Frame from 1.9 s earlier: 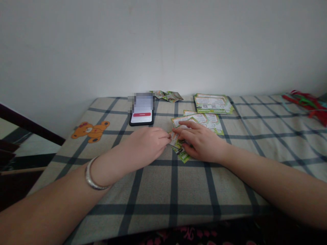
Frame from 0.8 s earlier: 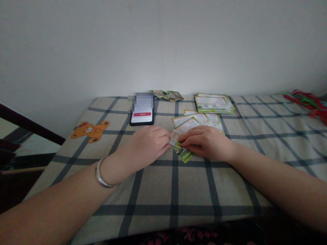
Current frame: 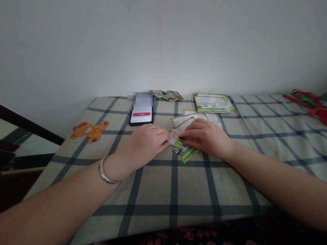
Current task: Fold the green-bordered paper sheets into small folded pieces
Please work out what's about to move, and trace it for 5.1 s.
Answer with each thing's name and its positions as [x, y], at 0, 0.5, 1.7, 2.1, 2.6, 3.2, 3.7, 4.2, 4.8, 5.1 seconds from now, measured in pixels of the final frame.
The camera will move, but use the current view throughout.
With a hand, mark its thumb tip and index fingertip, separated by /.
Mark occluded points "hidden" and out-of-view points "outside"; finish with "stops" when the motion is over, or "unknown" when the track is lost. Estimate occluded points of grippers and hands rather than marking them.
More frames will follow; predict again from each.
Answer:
left hand: [170, 142]/[167, 142] [169, 140]/[168, 142] [167, 143]/[166, 144] [166, 142]/[165, 143] [170, 138]/[165, 141] [169, 138]/[165, 141] [168, 140]/[166, 142] [170, 141]/[170, 139] [171, 143]/[174, 141] [172, 143]/[175, 143]
right hand: [185, 143]/[181, 138] [185, 141]/[185, 141] [185, 142]/[188, 142] [186, 140]/[188, 142] [184, 138]/[190, 142] [183, 138]/[179, 136] [180, 142]/[177, 140] [180, 141]/[181, 141] [184, 142]/[183, 143] [186, 142]/[184, 144]

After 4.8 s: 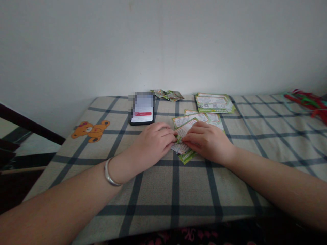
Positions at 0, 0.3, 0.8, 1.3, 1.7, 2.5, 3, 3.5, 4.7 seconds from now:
left hand: [173, 143]/[176, 142] [174, 143]/[177, 143] [173, 144]/[177, 144] [173, 144]/[174, 144] [172, 146]/[173, 148] [171, 147]/[172, 146] [164, 150]/[169, 151] [172, 144]/[174, 141] [176, 143]/[173, 143]
right hand: [186, 142]/[185, 143] [188, 142]/[186, 144] [191, 144]/[181, 145] [189, 145]/[183, 146] [192, 144]/[184, 146] [193, 144]/[188, 144] [196, 140]/[186, 144] [195, 139]/[188, 142] [188, 141]/[185, 141]

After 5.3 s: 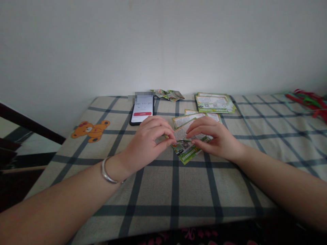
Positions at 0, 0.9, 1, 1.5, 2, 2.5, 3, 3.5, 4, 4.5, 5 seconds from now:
left hand: [176, 138]/[174, 140] [175, 139]/[172, 137] [174, 138]/[171, 137] [175, 144]/[175, 144] [174, 141]/[174, 141] [173, 141]/[175, 139] [177, 154]/[179, 146] [175, 146]/[175, 145] [174, 145]/[174, 146] [171, 144]/[167, 147] [172, 141]/[168, 144]
right hand: [192, 142]/[188, 140] [189, 141]/[189, 141] [188, 143]/[189, 143] [189, 150]/[186, 149] [187, 154]/[186, 146] [186, 155]/[183, 140] [183, 153]/[183, 138] [186, 154]/[182, 141] [190, 149]/[187, 146] [188, 144]/[190, 147] [189, 139]/[184, 133]

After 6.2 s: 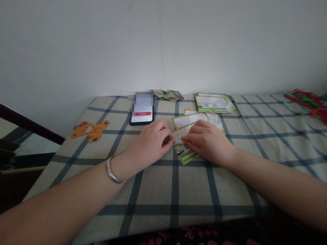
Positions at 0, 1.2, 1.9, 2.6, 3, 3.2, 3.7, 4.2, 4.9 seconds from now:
left hand: [172, 140]/[170, 139] [174, 143]/[178, 142] [174, 143]/[177, 142] [174, 146]/[176, 145] [173, 147]/[174, 145] [172, 148]/[175, 146] [168, 149]/[174, 147] [167, 146]/[174, 145] [171, 146]/[173, 144]
right hand: [186, 141]/[184, 142] [186, 140]/[186, 141] [185, 147]/[183, 146] [187, 145]/[184, 146] [187, 145]/[189, 147] [189, 145]/[189, 147] [190, 148]/[189, 149] [194, 146]/[192, 148] [190, 143]/[186, 141]

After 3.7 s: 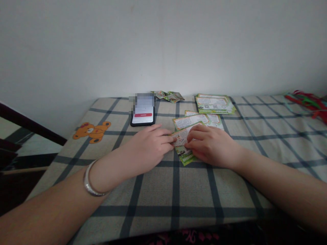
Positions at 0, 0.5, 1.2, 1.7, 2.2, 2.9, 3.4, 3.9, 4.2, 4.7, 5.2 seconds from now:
left hand: [169, 150]/[174, 149] [167, 147]/[175, 147] [171, 147]/[174, 145] [172, 145]/[176, 142] [173, 140]/[177, 139] [176, 139]/[185, 134] [175, 139]/[180, 133] [174, 137]/[179, 136] [176, 138]/[180, 137] [180, 145]/[181, 137] [179, 142]/[181, 132]
right hand: [191, 149]/[190, 150] [194, 147]/[192, 149] [191, 145]/[187, 143] [187, 144]/[184, 142] [188, 142]/[184, 141] [191, 139]/[189, 139] [191, 142]/[192, 144] [189, 142]/[188, 138] [189, 142]/[183, 132] [187, 139]/[184, 134] [186, 140]/[181, 133]

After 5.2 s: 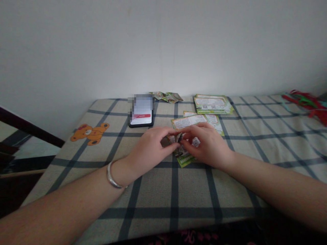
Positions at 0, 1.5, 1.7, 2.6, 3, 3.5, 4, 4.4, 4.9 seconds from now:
folded green-bordered printed paper: [180, 138] [180, 145] [180, 146] [181, 139] [180, 139] [180, 140] [179, 140] stops
left hand: [177, 143]/[179, 133] [175, 146]/[178, 140] [173, 149]/[178, 142] [173, 143]/[173, 137] [174, 143]/[173, 138] [176, 145]/[176, 141] [175, 143]/[174, 143] [177, 144]/[176, 142] [176, 141]/[176, 140]
right hand: [184, 141]/[179, 135] [184, 142]/[180, 142] [184, 143]/[180, 142] [182, 147]/[179, 133] [181, 144]/[179, 136] [181, 145]/[179, 138] [181, 143]/[177, 140] [183, 141]/[178, 142] [182, 141]/[181, 140]

